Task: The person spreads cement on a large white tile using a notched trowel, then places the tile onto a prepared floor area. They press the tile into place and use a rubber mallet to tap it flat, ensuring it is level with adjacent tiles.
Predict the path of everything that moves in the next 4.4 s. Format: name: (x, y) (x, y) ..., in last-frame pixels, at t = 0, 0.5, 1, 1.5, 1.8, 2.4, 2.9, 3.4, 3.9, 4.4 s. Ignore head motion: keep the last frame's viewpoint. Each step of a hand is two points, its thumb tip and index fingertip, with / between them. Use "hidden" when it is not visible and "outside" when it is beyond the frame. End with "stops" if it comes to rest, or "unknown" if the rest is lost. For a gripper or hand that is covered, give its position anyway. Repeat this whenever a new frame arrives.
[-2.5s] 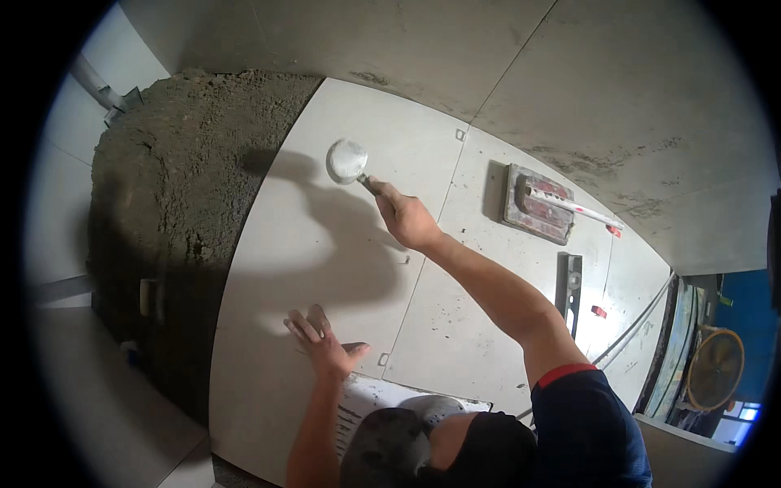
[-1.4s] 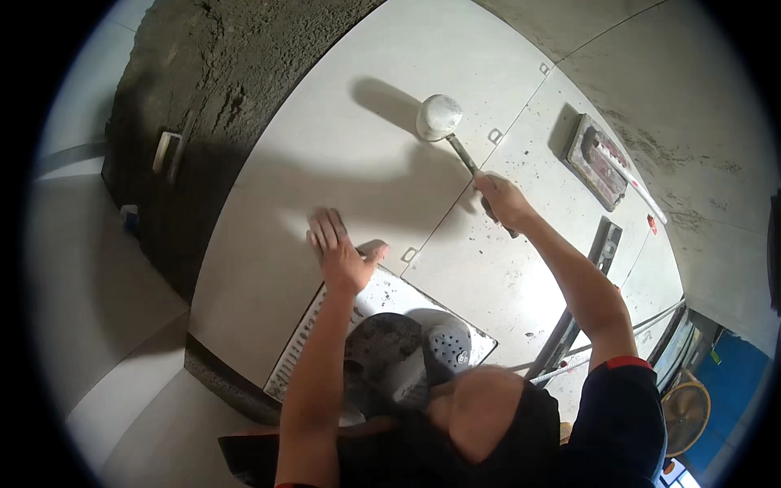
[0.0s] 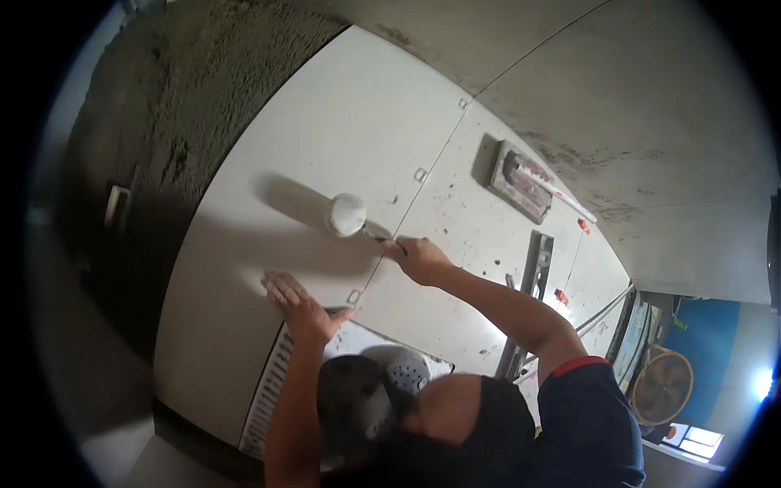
white rubber mallet: (353, 220) (388, 148) (373, 185) (364, 175) (335, 204) (335, 220) (324, 214) (347, 170) (350, 187) (369, 151)
left hand: (345, 313)/(283, 280) (344, 315)/(285, 278) (349, 311)/(284, 278) (256, 345)/(219, 349) (262, 351)/(222, 356) (270, 350)/(222, 353) (275, 342)/(238, 347) (273, 345)/(236, 349) (327, 307)/(277, 281) (348, 316)/(291, 274)
right hand: (383, 242)/(399, 256) (406, 186)/(420, 207) (401, 207)/(417, 226) (389, 205)/(406, 225) (360, 230)/(383, 239) (352, 246)/(372, 251) (354, 222)/(373, 242) (368, 182)/(385, 205) (370, 202)/(388, 226) (384, 176)/(395, 201)

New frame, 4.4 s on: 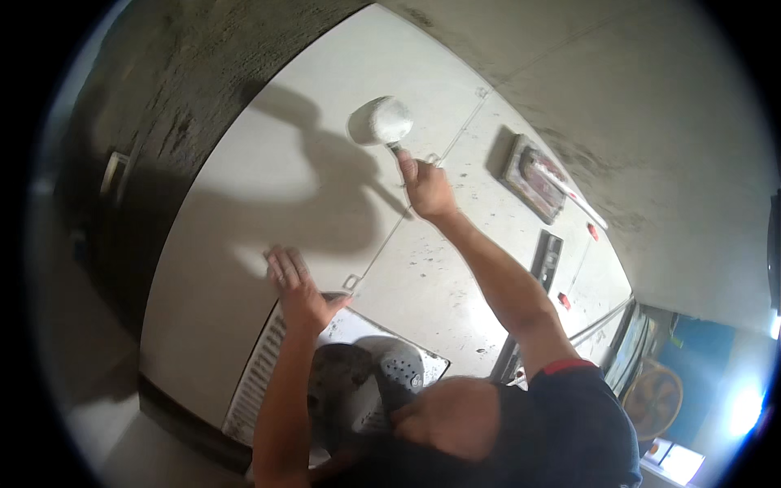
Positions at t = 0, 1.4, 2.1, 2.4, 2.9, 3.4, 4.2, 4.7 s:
white rubber mallet: (387, 128) (369, 39) (393, 50) (406, 44) (446, 61) (454, 61) (460, 74) (414, 49)
right hand: (401, 155)/(409, 183) (381, 53)/(384, 82) (400, 60)/(403, 90) (420, 64)/(420, 94) (456, 83)/(451, 113) (462, 84)/(454, 115) (465, 90)/(460, 121) (425, 67)/(422, 99)

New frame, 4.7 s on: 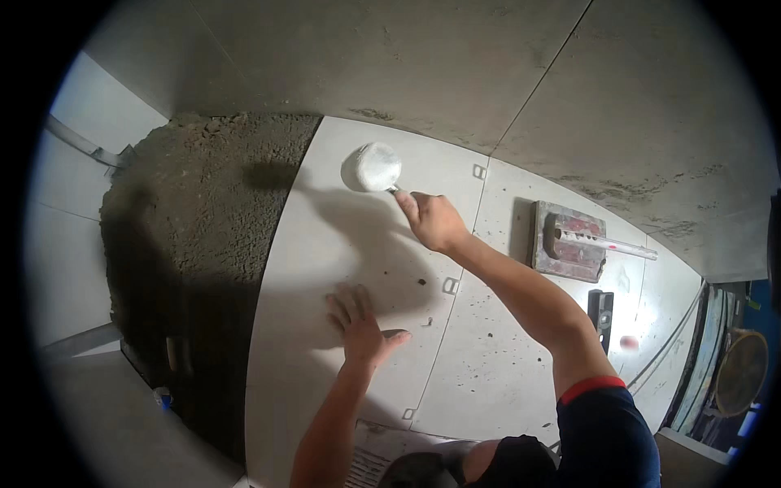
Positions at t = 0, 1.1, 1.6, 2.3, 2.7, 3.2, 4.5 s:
white rubber mallet: (379, 172) (396, 193) (426, 187) (429, 196) (427, 200) (441, 211) (440, 214)
left hand: (403, 337)/(354, 289) (409, 335)/(358, 289) (411, 333)/(362, 289) (414, 335)/(362, 290) (365, 265)/(331, 236) (361, 247)/(328, 224) (281, 183)/(278, 182)
right hand: (398, 195)/(415, 219) (416, 207)/(437, 233) (441, 218)/(457, 214) (441, 218)/(450, 207) (441, 221)/(450, 213) (448, 230)/(460, 225) (447, 232)/(460, 228)

